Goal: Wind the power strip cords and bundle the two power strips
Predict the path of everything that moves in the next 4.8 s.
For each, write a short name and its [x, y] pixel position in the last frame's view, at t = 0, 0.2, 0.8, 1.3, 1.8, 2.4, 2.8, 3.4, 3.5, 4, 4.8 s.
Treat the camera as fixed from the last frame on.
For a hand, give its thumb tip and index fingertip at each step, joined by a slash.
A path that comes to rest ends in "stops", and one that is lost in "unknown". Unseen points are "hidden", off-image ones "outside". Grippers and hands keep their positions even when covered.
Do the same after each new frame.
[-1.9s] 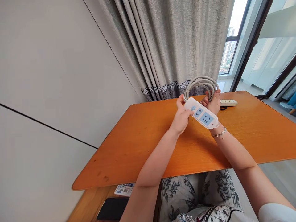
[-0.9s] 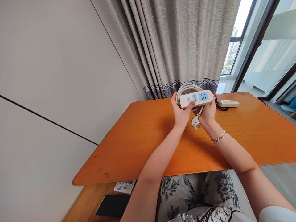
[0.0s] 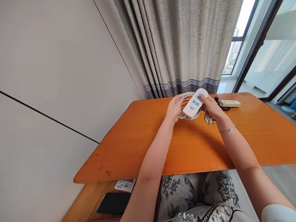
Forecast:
white power strip with blue sockets and white cord: [195, 103] [196, 104] [198, 101] [229, 119] [239, 120] stops
left hand: [185, 94]/[185, 95] [182, 95]/[182, 94] [185, 95]/[183, 96] [203, 114]/[201, 110] [201, 124]/[201, 121] [201, 125]/[201, 121] unknown
right hand: [198, 93]/[197, 94] [198, 94]/[196, 97] [199, 93]/[199, 95] [227, 111]/[227, 114] [239, 115]/[242, 118] [246, 113]/[243, 115] [250, 117]/[246, 115] [212, 113]/[210, 111] [199, 118]/[198, 115] [194, 125]/[192, 118] [194, 125]/[192, 118]

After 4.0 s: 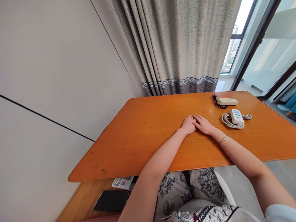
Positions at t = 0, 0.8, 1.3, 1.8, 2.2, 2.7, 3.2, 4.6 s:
white power strip with blue sockets and white cord: [237, 117] [237, 117] [237, 117] [237, 117] [237, 117] [237, 117] [238, 116] [212, 123]
left hand: [197, 123]/[198, 118] [196, 123]/[198, 119] [196, 123]/[198, 119] [196, 124]/[198, 119] [196, 123]/[197, 119] [193, 127]/[194, 122] [186, 130]/[187, 127] [190, 134]/[189, 122]
right hand: [192, 122]/[190, 115] [192, 123]/[190, 116] [192, 123]/[190, 116] [192, 123]/[190, 116] [192, 123]/[190, 116] [206, 123]/[205, 116] [233, 117]/[242, 113] [214, 132]/[212, 122]

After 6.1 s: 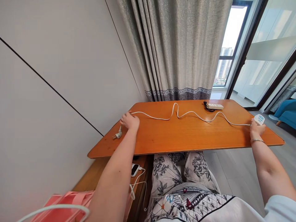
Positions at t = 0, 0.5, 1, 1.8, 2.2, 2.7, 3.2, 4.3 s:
white power strip with blue sockets and white cord: [259, 120] [251, 121] stops
cream power strip with black cord: [215, 107] [215, 107] [215, 107] [210, 106] [215, 108] [193, 85] [235, 102] [266, 114]
left hand: [134, 114]/[133, 111] [175, 122]/[173, 114] [159, 124]/[160, 126] [157, 108]/[158, 107] [159, 108]/[160, 107] [191, 113]/[194, 108] [167, 102]/[163, 91] [142, 90]/[145, 90]
right hand: [251, 120]/[258, 122] [243, 119]/[254, 122] [241, 116]/[247, 115] [211, 107]/[210, 102] [208, 107]/[208, 104] [189, 92]/[193, 78] [230, 106]/[235, 92] [262, 118]/[270, 110]

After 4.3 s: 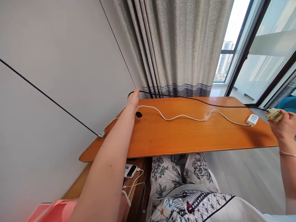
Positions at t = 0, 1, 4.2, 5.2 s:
white power strip with blue sockets and white cord: [252, 120] [252, 120] [217, 122] [214, 119]
cream power strip with black cord: [275, 115] hidden [222, 133] [224, 135]
left hand: [137, 87]/[141, 87] [162, 112]/[160, 121] [206, 117]/[193, 102] [213, 123]/[211, 127]

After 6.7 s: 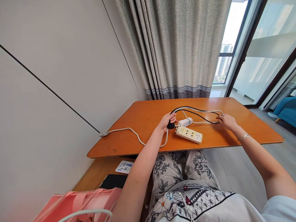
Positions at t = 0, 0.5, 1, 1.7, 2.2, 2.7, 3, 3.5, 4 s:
white power strip with blue sockets and white cord: [185, 122] [181, 121] [181, 120] [185, 124] [189, 120] [189, 121] [188, 122] [189, 121] [191, 122]
cream power strip with black cord: [189, 134] [185, 132] [183, 132] [197, 136] [197, 137] [197, 137] [197, 138] [199, 138] [202, 137]
left hand: [177, 112]/[175, 115] [167, 105]/[167, 111] [166, 106]/[166, 111] [172, 105]/[186, 115] [191, 123]/[189, 120] [187, 123]/[186, 121] [187, 123]/[186, 124] [186, 120]/[186, 116] [192, 124]/[191, 123]
right hand: [219, 118]/[217, 119] [216, 123]/[215, 124] [216, 127]/[219, 128] [188, 119]/[192, 126] [185, 103]/[189, 108] [188, 121]/[186, 109] [190, 117]/[192, 117] stops

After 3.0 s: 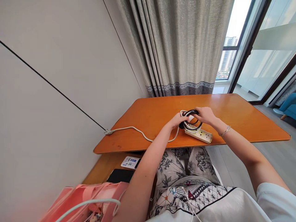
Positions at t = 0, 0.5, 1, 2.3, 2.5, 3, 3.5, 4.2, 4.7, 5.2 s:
white power strip with blue sockets and white cord: [191, 119] [192, 117] [194, 119] [193, 119] [194, 117] [194, 117] [194, 120] [193, 122] [190, 123] [187, 126]
cream power strip with black cord: [199, 134] [202, 134] [205, 134] [207, 135] [207, 135] [205, 134] [206, 135] [204, 135] stops
left hand: [190, 120]/[189, 121] [189, 117]/[189, 112] [195, 120]/[194, 120] [194, 112]/[192, 115] [193, 113]/[191, 112] [196, 126]/[192, 106] [188, 118]/[196, 107] [180, 93]/[191, 104] [183, 96]/[191, 104] [185, 97]/[191, 103]
right hand: [193, 114]/[195, 113] [192, 113]/[195, 116] [192, 113]/[194, 115] [194, 111]/[191, 108] [194, 109]/[193, 109] [193, 102]/[198, 107] [193, 103]/[198, 107] [192, 99]/[194, 101] [191, 96]/[191, 98] [191, 84]/[192, 86]

